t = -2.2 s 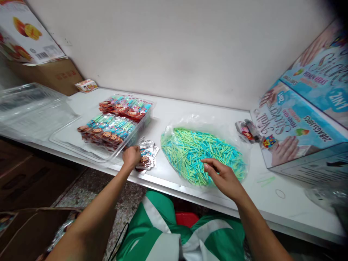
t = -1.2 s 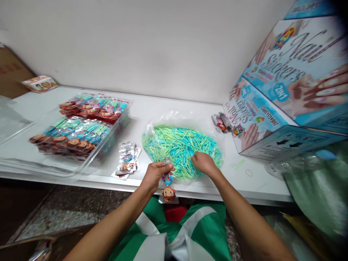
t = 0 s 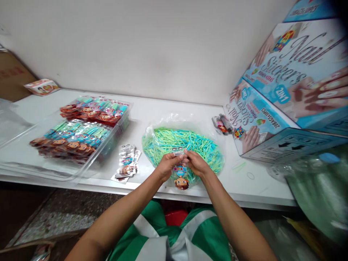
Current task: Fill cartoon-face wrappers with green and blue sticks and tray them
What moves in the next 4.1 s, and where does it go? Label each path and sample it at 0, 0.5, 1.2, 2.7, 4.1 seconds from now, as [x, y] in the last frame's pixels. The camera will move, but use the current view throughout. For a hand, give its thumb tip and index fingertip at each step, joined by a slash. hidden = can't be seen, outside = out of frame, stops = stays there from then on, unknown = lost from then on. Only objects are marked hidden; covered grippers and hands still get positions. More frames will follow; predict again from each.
cartoon-face wrapper: [181, 173] [171, 155] [182, 150] [176, 159] [175, 186]
left hand: [185, 156]/[188, 157] [175, 141]/[175, 142] [187, 138]/[186, 139] [176, 159]/[177, 159] [184, 164]/[185, 167]
right hand: [184, 150]/[186, 156] [188, 153]/[188, 159] [177, 163]/[178, 164] [193, 160]/[185, 156] [187, 158]/[185, 159]

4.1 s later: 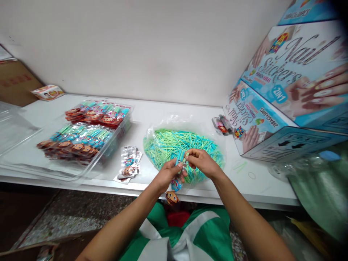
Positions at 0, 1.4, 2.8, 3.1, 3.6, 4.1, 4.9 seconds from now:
cartoon-face wrapper: [176, 185] [175, 188] [175, 189] [174, 188] [170, 178] [166, 165] [78, 128]
bunch of green and blue sticks: [181, 157] [181, 160] [181, 159] [182, 160] [176, 154] [171, 161] [85, 124]
left hand: [184, 164]/[185, 167] [185, 166]/[184, 169] [185, 167]/[187, 168] [185, 166]/[188, 168] [176, 160]/[176, 162] [174, 170]/[174, 158] [88, 134]/[80, 123]
right hand: [187, 157]/[185, 158] [185, 155]/[185, 158] [184, 157]/[182, 154] [185, 157]/[184, 157] [182, 160]/[181, 148] [181, 157]/[176, 147] [184, 155]/[183, 145]

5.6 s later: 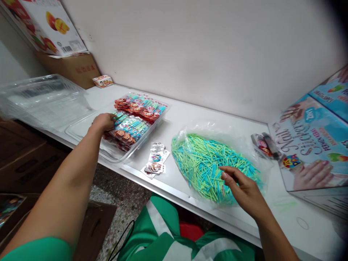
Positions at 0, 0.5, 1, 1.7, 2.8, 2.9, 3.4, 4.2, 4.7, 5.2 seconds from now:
cartoon-face wrapper: [115, 119] [108, 120] stops
cartoon-face wrapper: [157, 157] [157, 157] [156, 157] [197, 193] [203, 189] [208, 188] [216, 185] [197, 175] [208, 191] [203, 183]
bunch of green and blue sticks: hidden hidden hidden hidden [227, 163] [225, 163] [229, 170] [221, 173] [220, 173] [224, 172]
left hand: [118, 121]/[115, 117] [162, 155]/[155, 148] [150, 149]/[148, 146] [206, 178]/[204, 178] [213, 177]/[210, 178] [218, 178]/[216, 180] [229, 180]/[228, 181] [201, 165]/[202, 164] [216, 182]/[218, 183] [215, 178]/[212, 179]
right hand: [224, 176]/[220, 169] [221, 179]/[215, 172] [229, 185]/[222, 177] [210, 188]/[209, 197] [227, 158]/[227, 163] [229, 156]/[226, 160] [236, 161]/[231, 162] [218, 176]/[219, 180] [226, 165]/[223, 169] unknown

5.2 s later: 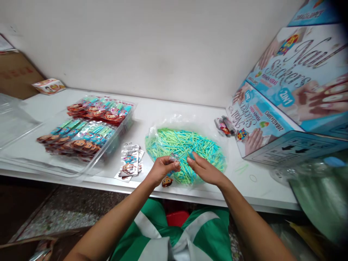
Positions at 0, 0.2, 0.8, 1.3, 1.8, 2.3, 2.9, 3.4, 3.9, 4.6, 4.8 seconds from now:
cartoon-face wrapper: [170, 171] [167, 168] [167, 171] [171, 163] [174, 165] [172, 166] [180, 169] [171, 182] [174, 181] stops
bunch of green and blue sticks: [191, 157] [192, 156] [194, 154] [186, 159] [182, 163] [184, 162] [182, 161] [181, 155] stops
left hand: [180, 164]/[179, 166] [177, 162]/[175, 163] [177, 164]/[176, 167] [178, 163]/[177, 166] [178, 166]/[179, 166] [178, 168]/[177, 170] [183, 172]/[183, 171] [186, 165]/[183, 172] [183, 162]/[183, 166] stops

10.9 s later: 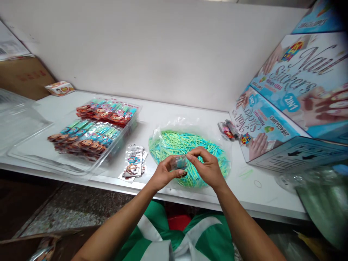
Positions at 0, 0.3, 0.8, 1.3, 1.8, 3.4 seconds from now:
cartoon-face wrapper: [179, 166] [170, 164] [84, 124] [66, 133] stops
cartoon-face wrapper: hidden hidden [132, 160] [132, 160] [134, 159] [179, 191]
bunch of green and blue sticks: [181, 163] [171, 156] [88, 121] hidden hidden hidden
left hand: [184, 172]/[183, 159] [172, 163]/[172, 159] [84, 128]/[76, 116] [132, 154]/[128, 151] [131, 153]/[132, 154] [178, 197]/[182, 184]
right hand: [189, 157]/[188, 159] [187, 154]/[187, 154] [188, 154]/[187, 154] [183, 158]/[182, 158] [189, 163]/[188, 164] [197, 170]/[198, 172]

